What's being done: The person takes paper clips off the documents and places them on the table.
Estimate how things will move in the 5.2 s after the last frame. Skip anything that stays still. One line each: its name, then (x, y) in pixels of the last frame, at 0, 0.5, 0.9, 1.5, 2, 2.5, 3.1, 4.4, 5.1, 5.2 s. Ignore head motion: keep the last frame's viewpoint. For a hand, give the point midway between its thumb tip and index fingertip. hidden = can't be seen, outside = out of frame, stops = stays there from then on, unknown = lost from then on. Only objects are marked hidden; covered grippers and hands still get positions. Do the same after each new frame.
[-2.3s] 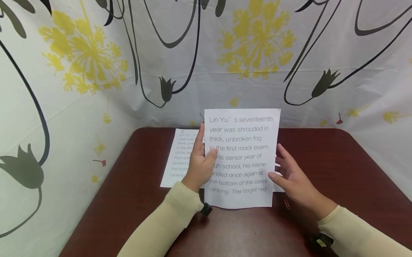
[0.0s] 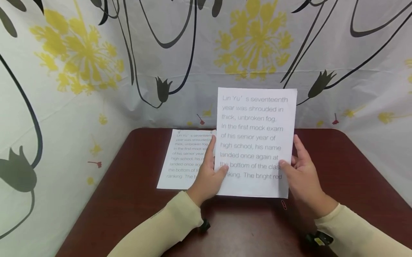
English text document: (255, 143) (260, 142) (267, 141) (277, 148) (287, 152) (296, 155) (305, 156) (310, 159) stops
left hand: (224, 151) (231, 156) (239, 153) (254, 153) (266, 154) (277, 155) (286, 159) (255, 142) (222, 137) (220, 138)
right hand: (291, 148) (296, 146) (303, 150) (312, 157) (322, 159) (329, 160) (340, 162) (337, 148) (289, 138) (287, 137)

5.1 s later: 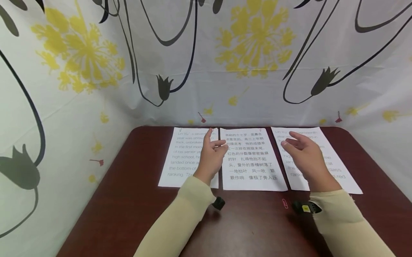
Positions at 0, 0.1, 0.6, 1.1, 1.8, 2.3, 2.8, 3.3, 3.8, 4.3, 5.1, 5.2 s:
pink paper clip: (260, 131) (260, 131) (260, 131) (260, 131) (260, 131) (260, 131) (263, 132) (263, 132) (264, 132) (265, 129) (262, 118) (261, 118)
left hand: (223, 135) (221, 136) (222, 143) (227, 148) (227, 148) (224, 148) (222, 150) (224, 152) (223, 153) (222, 153) (218, 148) (218, 147)
right hand: (291, 136) (289, 136) (287, 140) (280, 146) (279, 148) (279, 149) (279, 149) (278, 153) (278, 154) (279, 154) (279, 150) (278, 149)

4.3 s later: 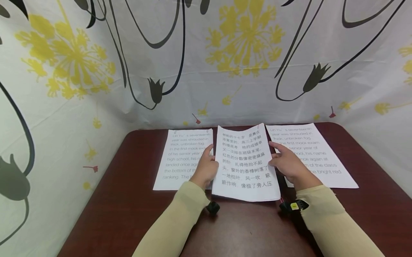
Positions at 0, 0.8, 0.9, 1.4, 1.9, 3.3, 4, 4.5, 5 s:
Chinese text document: (244, 162) (242, 159) (242, 159) (241, 155) (244, 154) (240, 159) (240, 163) stops
pink paper clip: (259, 127) (255, 116) (255, 116) (255, 111) (269, 106) (265, 109) (267, 114) (269, 116) (269, 117)
yellow paper clip: hidden (213, 123) (212, 123) (211, 116) (215, 110) (205, 117) (206, 119) stops
left hand: (217, 154) (213, 149) (212, 147) (211, 141) (213, 139) (205, 127) stops
right hand: (274, 152) (274, 147) (273, 147) (273, 144) (281, 133) (277, 133) (276, 133) (280, 130) (282, 121)

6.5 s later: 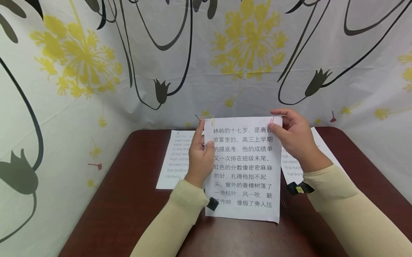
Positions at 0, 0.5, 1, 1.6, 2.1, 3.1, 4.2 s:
pink paper clip: (272, 120) (273, 117) (279, 108) (287, 109) (297, 118) (300, 161) (295, 190)
right hand: (273, 119) (274, 116) (280, 109) (288, 109) (298, 118) (301, 161) (297, 189)

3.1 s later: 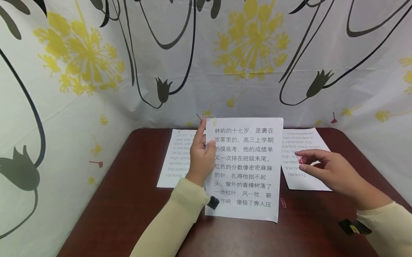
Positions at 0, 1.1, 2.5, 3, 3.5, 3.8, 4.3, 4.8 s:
pink paper clip: (301, 161) (295, 190) (296, 203) stops
right hand: (301, 162) (296, 190) (295, 179) (288, 139) (257, 123) (240, 121) (225, 122) (220, 122)

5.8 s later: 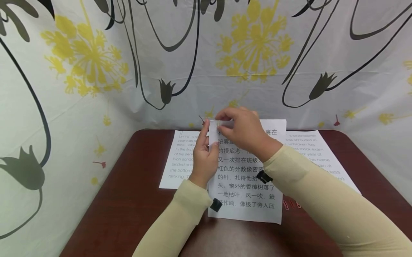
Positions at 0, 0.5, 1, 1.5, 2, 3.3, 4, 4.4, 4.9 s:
yellow paper clip: (218, 124) (218, 123) (219, 118) (224, 111) (236, 107) (290, 123) (308, 152) (314, 163) (314, 182)
right hand: (221, 123) (220, 123) (221, 117) (224, 110) (237, 106) (289, 125) (310, 152) (314, 163) (314, 181)

